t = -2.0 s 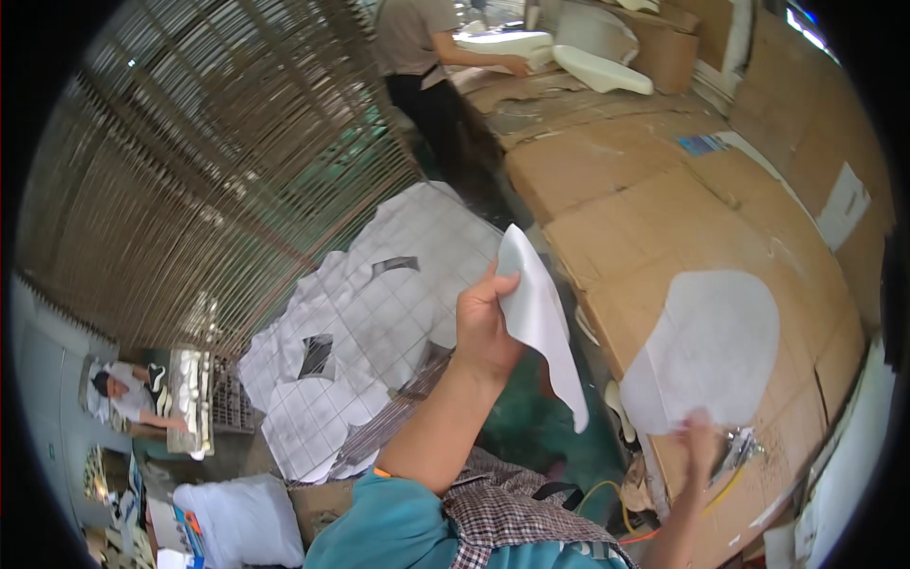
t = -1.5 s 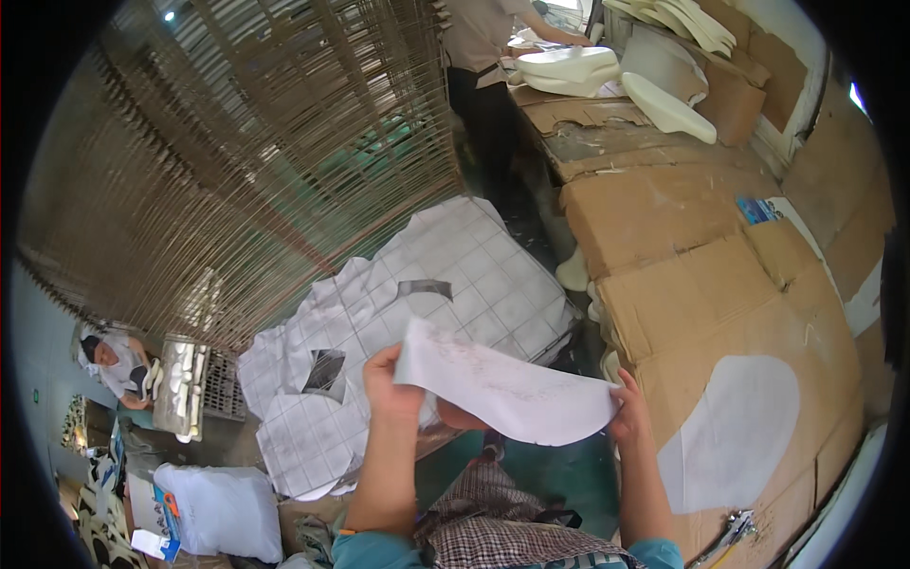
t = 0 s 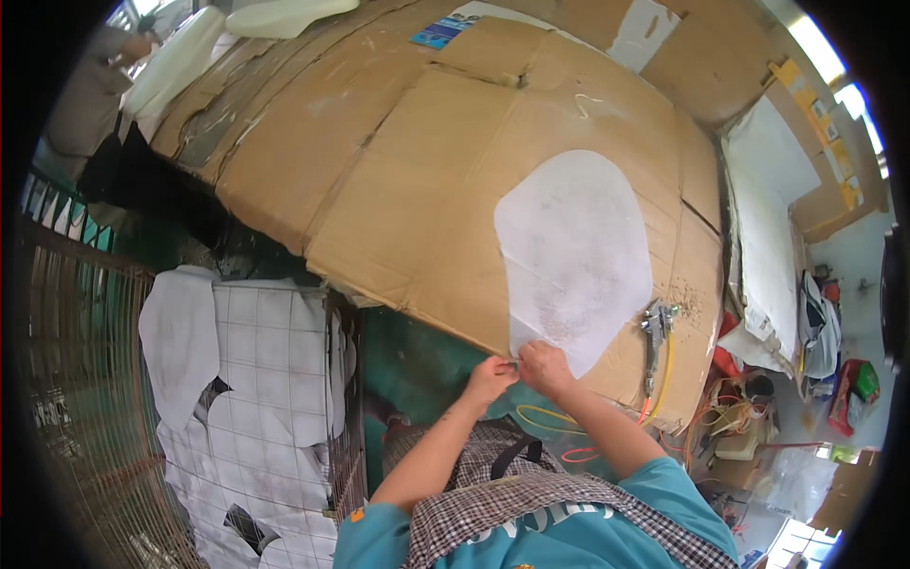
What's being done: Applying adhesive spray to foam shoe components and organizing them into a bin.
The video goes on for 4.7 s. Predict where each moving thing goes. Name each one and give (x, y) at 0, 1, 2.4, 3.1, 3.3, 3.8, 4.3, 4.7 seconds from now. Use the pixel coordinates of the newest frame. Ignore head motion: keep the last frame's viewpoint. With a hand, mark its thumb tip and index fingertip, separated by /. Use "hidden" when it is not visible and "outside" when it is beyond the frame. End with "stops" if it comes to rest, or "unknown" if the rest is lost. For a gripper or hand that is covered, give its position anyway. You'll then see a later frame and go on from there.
white saddle-shaped sheet: (572, 259) (562, 264) (268, 354) (289, 364) stops
blue plastic bin: hidden hidden hidden (540, 502) (527, 529) (491, 518) stops
left hand: (510, 370)/(507, 363) (467, 355)/(479, 338) (300, 453)/(306, 451) (270, 456)/(270, 457) (258, 419)/(262, 418) (493, 449)/(494, 439) (477, 506)/(478, 502) (492, 521)/(484, 513)
right hand: (523, 362)/(530, 357) (653, 232)/(648, 227) (348, 315)/(349, 314) (439, 411)/(442, 402) (493, 493)/(495, 488) (460, 548)/(461, 547) (493, 538)/(499, 540) (483, 524)/(482, 521)

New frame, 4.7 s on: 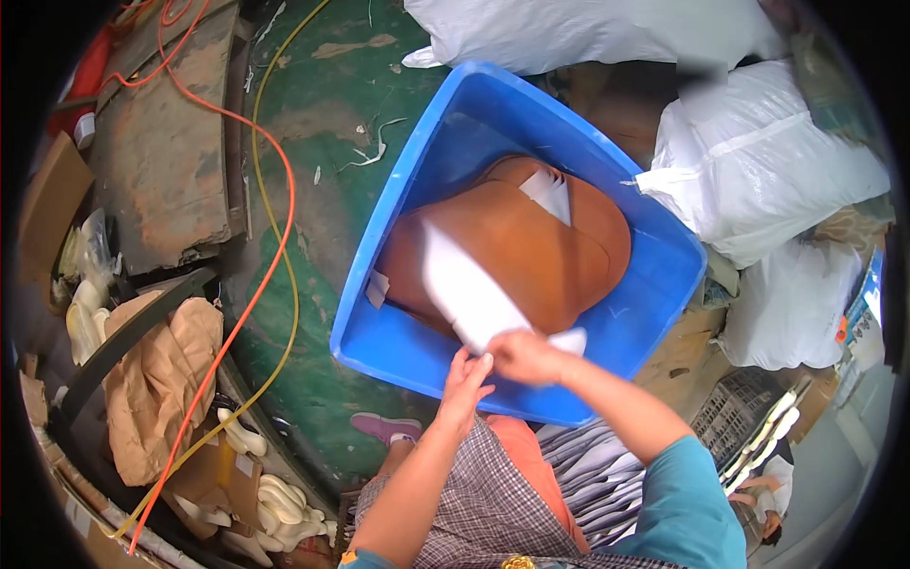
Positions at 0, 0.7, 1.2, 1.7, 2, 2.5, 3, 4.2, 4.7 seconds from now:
stack of brown-and-white sheets: (481, 284) (466, 293) (464, 304) (466, 304) (461, 308) (469, 361) hidden outside outside
left hand: (485, 360)/(478, 353) (485, 344)/(485, 336) (475, 344)/(474, 334) (485, 331)/(475, 320) (493, 330)/(485, 318) (472, 389)/(483, 365) outside outside/(184, 557) outside/(194, 562)
right hand: (505, 352)/(500, 347) (531, 341)/(529, 334) (575, 250)/(583, 225) (505, 375)/(504, 357) (549, 344)/(546, 351) (570, 371)/(506, 371) unknown

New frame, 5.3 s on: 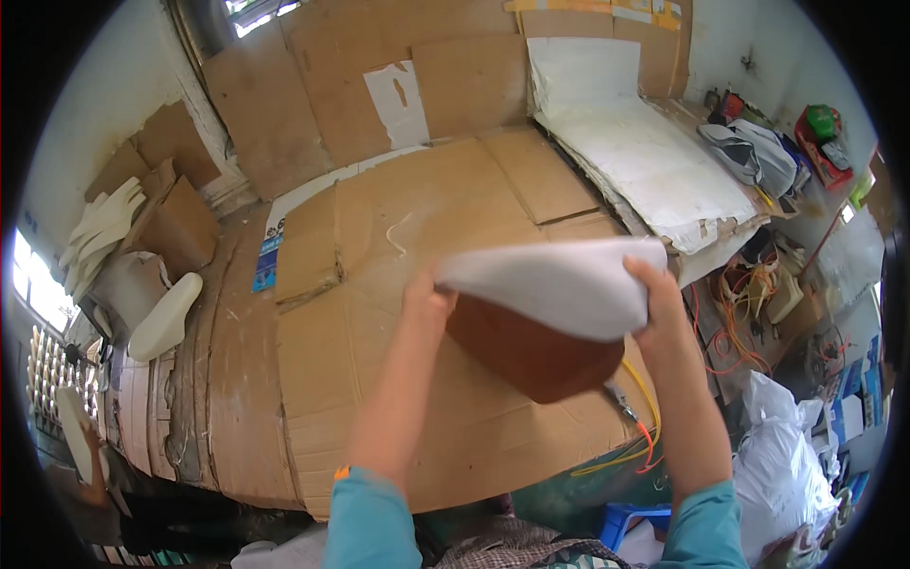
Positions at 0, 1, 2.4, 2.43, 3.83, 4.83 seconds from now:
stack of brown-and-white sheets: (547, 306) (491, 317) stops
stack of brown-and-white sheets: hidden (648, 546) (648, 546) (648, 546) (639, 550) (692, 545)
left hand: (436, 253)/(438, 252) (413, 322)/(398, 324) (556, 398)/(555, 386) (580, 420)/(581, 409) (640, 558)/(630, 555) outside/(705, 567)
right hand: (635, 259)/(630, 248) (531, 398)/(535, 388) (698, 505)/(702, 499) (697, 531)/(700, 526) outside (707, 556)/(735, 516)

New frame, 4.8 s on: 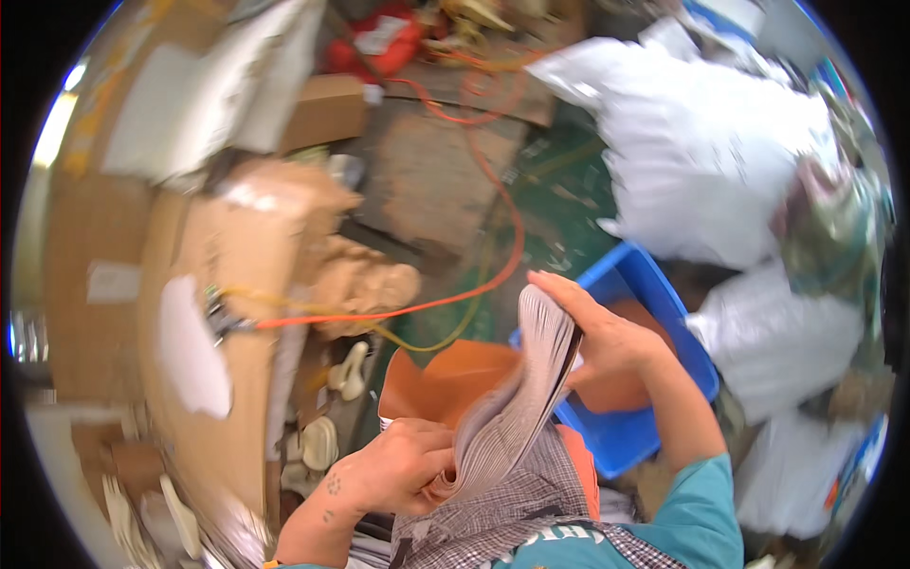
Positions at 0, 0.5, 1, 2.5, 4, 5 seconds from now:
stack of brown-and-white sheets: (483, 398) (224, 499) (152, 363) (206, 337) (189, 338) (189, 338)
left hand: (453, 481)/(461, 468) (201, 543)/(178, 521) (119, 395)/(126, 382) (192, 386)/(192, 383) (283, 318)/(274, 301) (572, 346)/(563, 329)
right hand: (567, 385)/(544, 288) (260, 492)/(241, 472) (123, 322)/(123, 305) (210, 291)/(216, 267) (442, 277)/(445, 270) (579, 418)/(589, 416)

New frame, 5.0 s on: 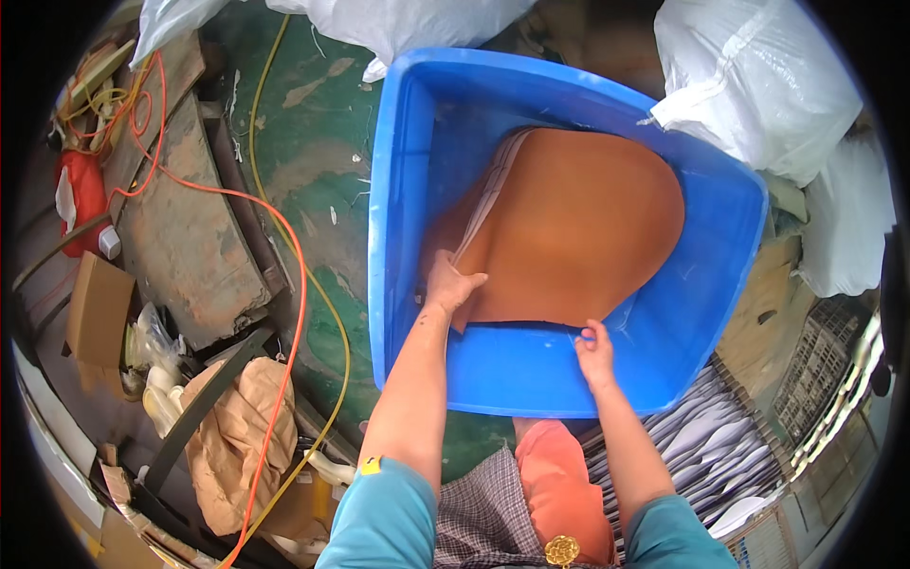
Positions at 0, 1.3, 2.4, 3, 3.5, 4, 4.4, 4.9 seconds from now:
stack of brown-and-white sheets: (562, 228) (613, 271) outside hidden outside outside outside outside
left hand: (486, 274)/(459, 255) (562, 313)/(591, 320) outside unknown
right hand: (580, 339)/(592, 323) (623, 309)/(628, 293) unknown

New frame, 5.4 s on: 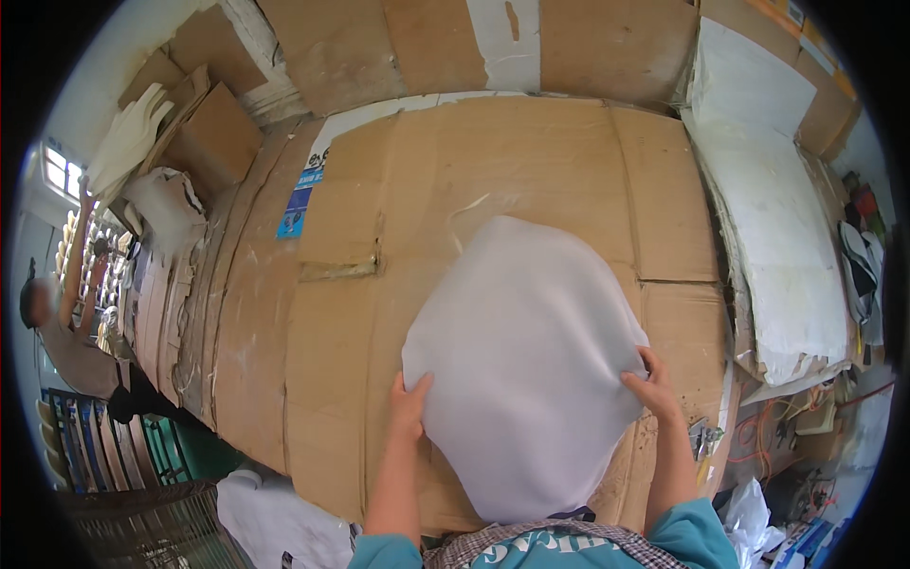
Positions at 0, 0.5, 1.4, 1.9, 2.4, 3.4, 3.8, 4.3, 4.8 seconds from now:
stack of brown-and-white sheets: (523, 367) (537, 372) (541, 383) (541, 383) (541, 383) (537, 384) (545, 373) (544, 380) (543, 383)
metal spray gun with hoses: (704, 441) (704, 441) (704, 441) (706, 466) (680, 477) (662, 475) stops
left hand: (429, 377)/(417, 368) (437, 358)/(431, 360) (460, 382)/(440, 356) (538, 452)/(537, 421) (534, 518)/(542, 489) (536, 507)/(516, 489) (522, 492)/(509, 475) (524, 502)/(517, 489) (526, 501)/(517, 487)
right hand: (625, 379)/(630, 353) (638, 358)/(649, 341) (683, 393)/(702, 380) (696, 467)/(723, 440) (671, 477)/(692, 459) (565, 503)/(555, 478) (559, 505)/(559, 487) (545, 503)/(546, 501) (557, 497)/(558, 498)

